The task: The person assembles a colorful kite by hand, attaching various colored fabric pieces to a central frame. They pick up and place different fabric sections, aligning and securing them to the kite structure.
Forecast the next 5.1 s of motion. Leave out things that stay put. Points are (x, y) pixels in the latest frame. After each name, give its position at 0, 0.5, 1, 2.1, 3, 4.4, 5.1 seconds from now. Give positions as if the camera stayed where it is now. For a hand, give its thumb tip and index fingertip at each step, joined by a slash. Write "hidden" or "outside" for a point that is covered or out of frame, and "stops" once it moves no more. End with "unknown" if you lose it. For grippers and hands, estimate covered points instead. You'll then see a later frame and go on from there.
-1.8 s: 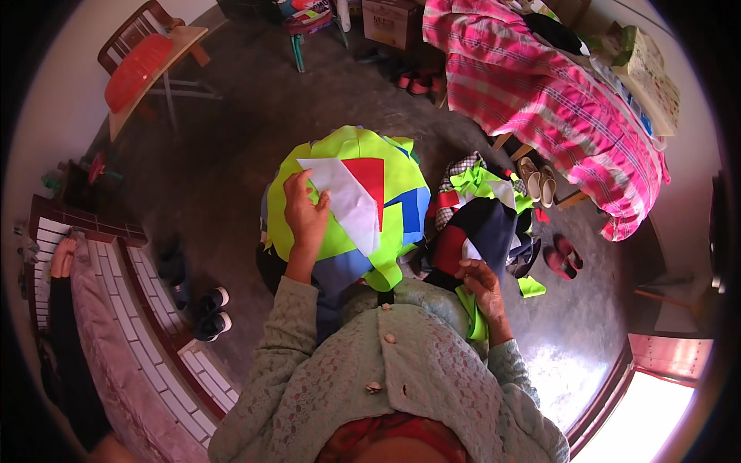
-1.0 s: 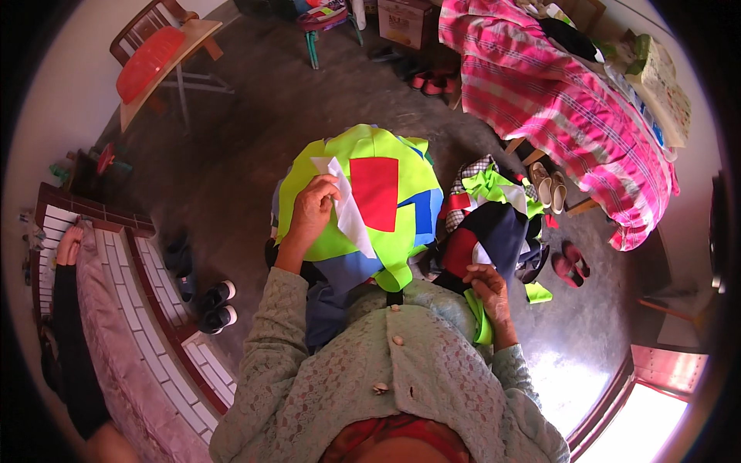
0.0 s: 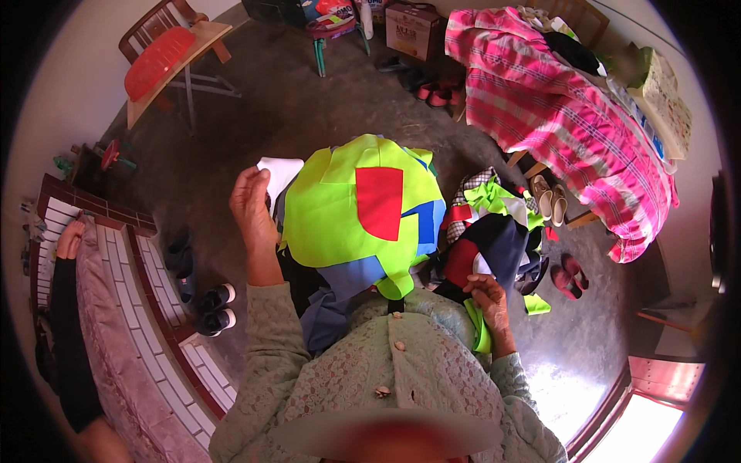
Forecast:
white fabric piece: (278, 177) (360, 184) (366, 195) (343, 192) stops
neon green fabric piece: (477, 326) (478, 326) (478, 324) (483, 321) (488, 307) (383, 243) (394, 242)
left hand: (265, 172)/(264, 170) (381, 222)/(372, 207) (354, 202)/(342, 196) (389, 220)/(386, 203) (424, 269)/(425, 260) (353, 252)/(347, 236) (372, 225)/(360, 196)
right hand: (474, 293)/(471, 278) (475, 293)/(471, 277) (475, 291)/(470, 277) (493, 276)/(494, 264) (494, 294)/(495, 288) (433, 227)/(424, 212) (520, 273)/(526, 263)

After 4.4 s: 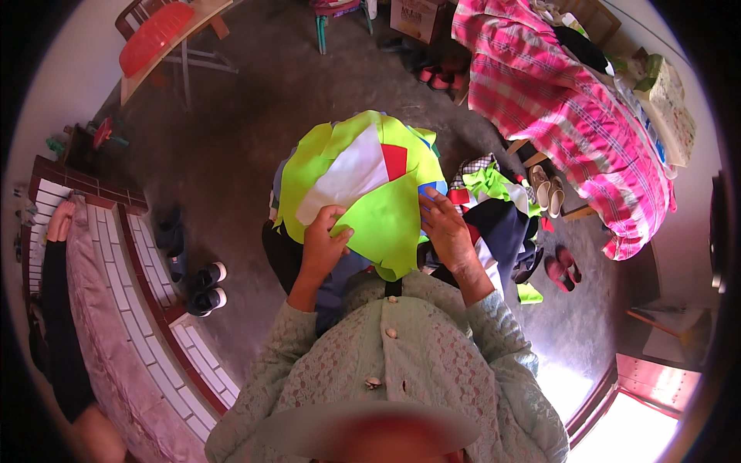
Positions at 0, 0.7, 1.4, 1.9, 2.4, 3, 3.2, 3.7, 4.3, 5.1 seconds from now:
bunch of navy, red and white fabric scraps: (492, 231) (492, 231) (487, 233) (486, 239) (485, 237) (502, 242) (501, 244) (483, 245) (482, 241) (486, 249)
left hand: (351, 230)/(346, 213) (373, 203)/(362, 172) (389, 209)/(375, 175) unknown
right hand: (436, 209)/(427, 193) (518, 262)/(525, 251) (486, 256)/(502, 239) (514, 247)/(513, 247) (502, 243)/(510, 231) (537, 248)/(529, 233) (551, 253)/(540, 237) (518, 260)/(510, 255) (467, 258)/(486, 257) (492, 256)/(500, 251)

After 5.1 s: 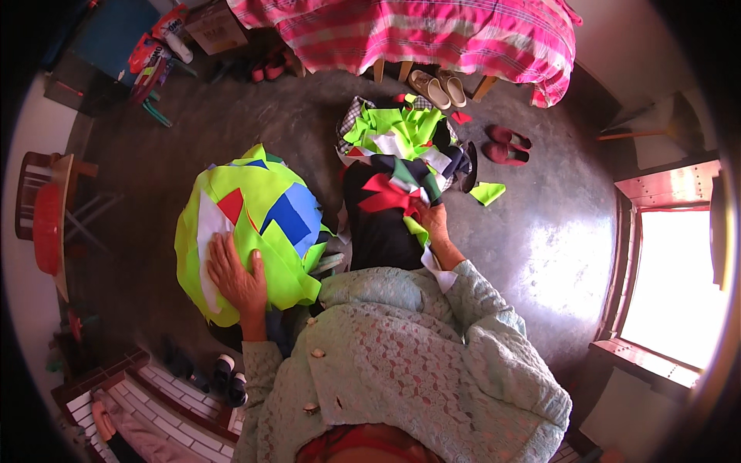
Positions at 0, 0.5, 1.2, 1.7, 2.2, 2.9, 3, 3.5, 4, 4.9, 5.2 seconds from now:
bunch of navy, red and white fabric scraps: (403, 194) (441, 163) (443, 119) (422, 144) stops
bunch of neon green fabric scraps: hidden hidden (412, 215) (412, 215) (406, 221) (402, 223) (396, 222) (412, 182) (380, 155) stops
bunch of red, blue and green fabric scraps: hidden hidden (421, 237) (421, 237) (421, 237) (421, 237) (421, 237) (421, 237) (421, 237) (420, 231) (416, 207)
left hand: (254, 252)/(228, 235) (256, 251)/(228, 235) (251, 253)/(226, 236) (253, 257)/(226, 239) (253, 260)/(222, 247) (252, 268)/(218, 253) (253, 269)/(217, 253) (252, 261)/(221, 248) stops
right hand: (410, 200)/(416, 188) (461, 162)/(465, 151) (452, 117)/(461, 111) (439, 218)/(440, 216) (407, 247)/(423, 234) (394, 239)/(414, 232) (393, 238)/(403, 237) (419, 193)/(421, 186) (398, 253)/(404, 239) (410, 252)/(416, 252) (423, 211)/(426, 203)

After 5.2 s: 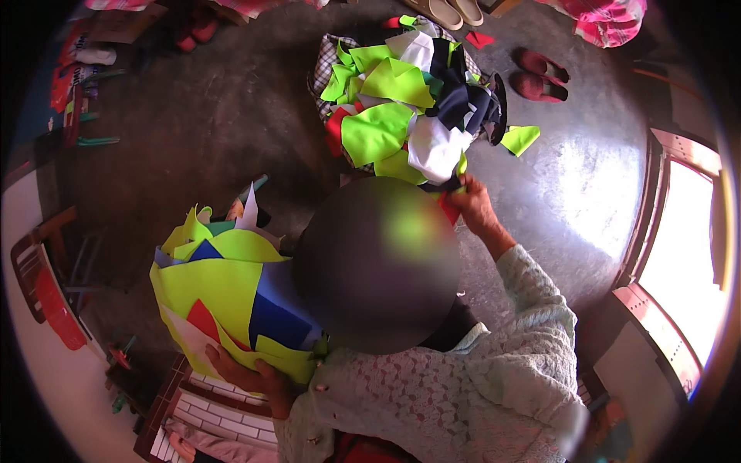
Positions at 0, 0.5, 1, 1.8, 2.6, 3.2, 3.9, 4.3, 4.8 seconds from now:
bunch of red, blue and green fabric scraps: (440, 203) (416, 127) (416, 127) (416, 127) (416, 127) (416, 127) hidden hidden hidden
long navy fabric piece: hidden (417, 178) (420, 197) (423, 194) (451, 174) (551, 107) (233, 293) (235, 275) (234, 272)
neon green fabric piece: hidden hidden (414, 232) hidden (417, 178) (484, 235) (274, 381) (258, 356) (222, 361)
right hand: (449, 198)/(451, 185) (427, 196)/(435, 183) (414, 210)/(420, 204) (399, 223)/(404, 218) (463, 178)/(447, 175) (533, 140)/(535, 82) (262, 335)/(236, 335) (268, 312)/(235, 310) (257, 310)/(233, 308)

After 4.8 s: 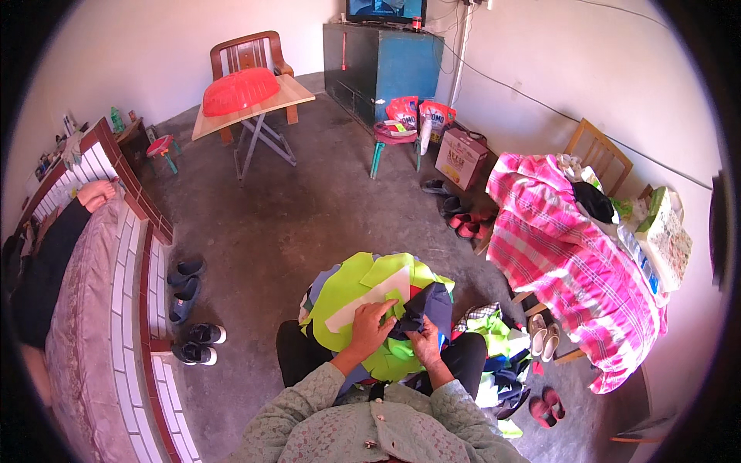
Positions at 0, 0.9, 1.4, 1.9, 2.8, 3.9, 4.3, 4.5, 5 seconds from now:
long navy fabric piece: (425, 309) (427, 308) (427, 308) (405, 331) (431, 306) (455, 321) (448, 315) (423, 309) (418, 310)
neon green fabric piece: (394, 310) (376, 316) (362, 310) (408, 290) (386, 289) (399, 302) (386, 266) stops
left hand: (393, 321)/(396, 302) (365, 309)/(362, 302) (348, 296)/(346, 289) (394, 263)/(398, 259) (378, 272)/(380, 263) (375, 309)/(371, 285) (362, 304)/(357, 287) (369, 309)/(361, 293) (394, 317)/(379, 310)
right hand: (403, 329)/(405, 313) (412, 321)/(416, 315) (416, 317)/(419, 313) (418, 319)/(417, 314) (412, 319)/(416, 308) (456, 323)/(459, 320) (439, 320)/(444, 309) (391, 333)/(398, 313) (377, 346)/(383, 326)

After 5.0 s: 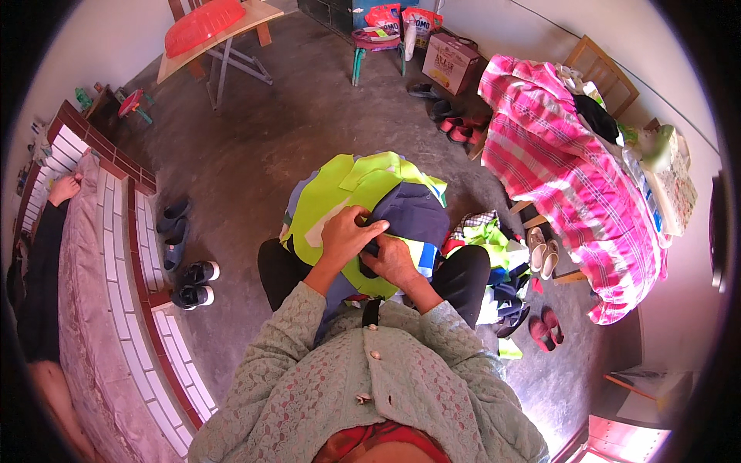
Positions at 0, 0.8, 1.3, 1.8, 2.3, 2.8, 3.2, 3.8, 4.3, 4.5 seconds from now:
long navy fabric piece: (408, 214) (390, 211) (389, 211) (368, 203) (363, 202) (384, 205) (407, 213) stops
left hand: (381, 223)/(364, 217) (338, 203)/(327, 197) (361, 241)/(359, 232) (269, 196)/(267, 192) (255, 208)/(249, 196) (348, 207)/(347, 188) (359, 212)/(356, 191) (353, 214)/(352, 192) stops
right hand: (365, 257)/(370, 234) (371, 248)/(371, 238) (383, 229)/(380, 223) (384, 231)/(391, 211) (383, 233)/(396, 208) (376, 234)/(387, 209) (375, 242)/(373, 220) (500, 283)/(499, 278) (457, 292)/(454, 290) (457, 281)/(458, 279)

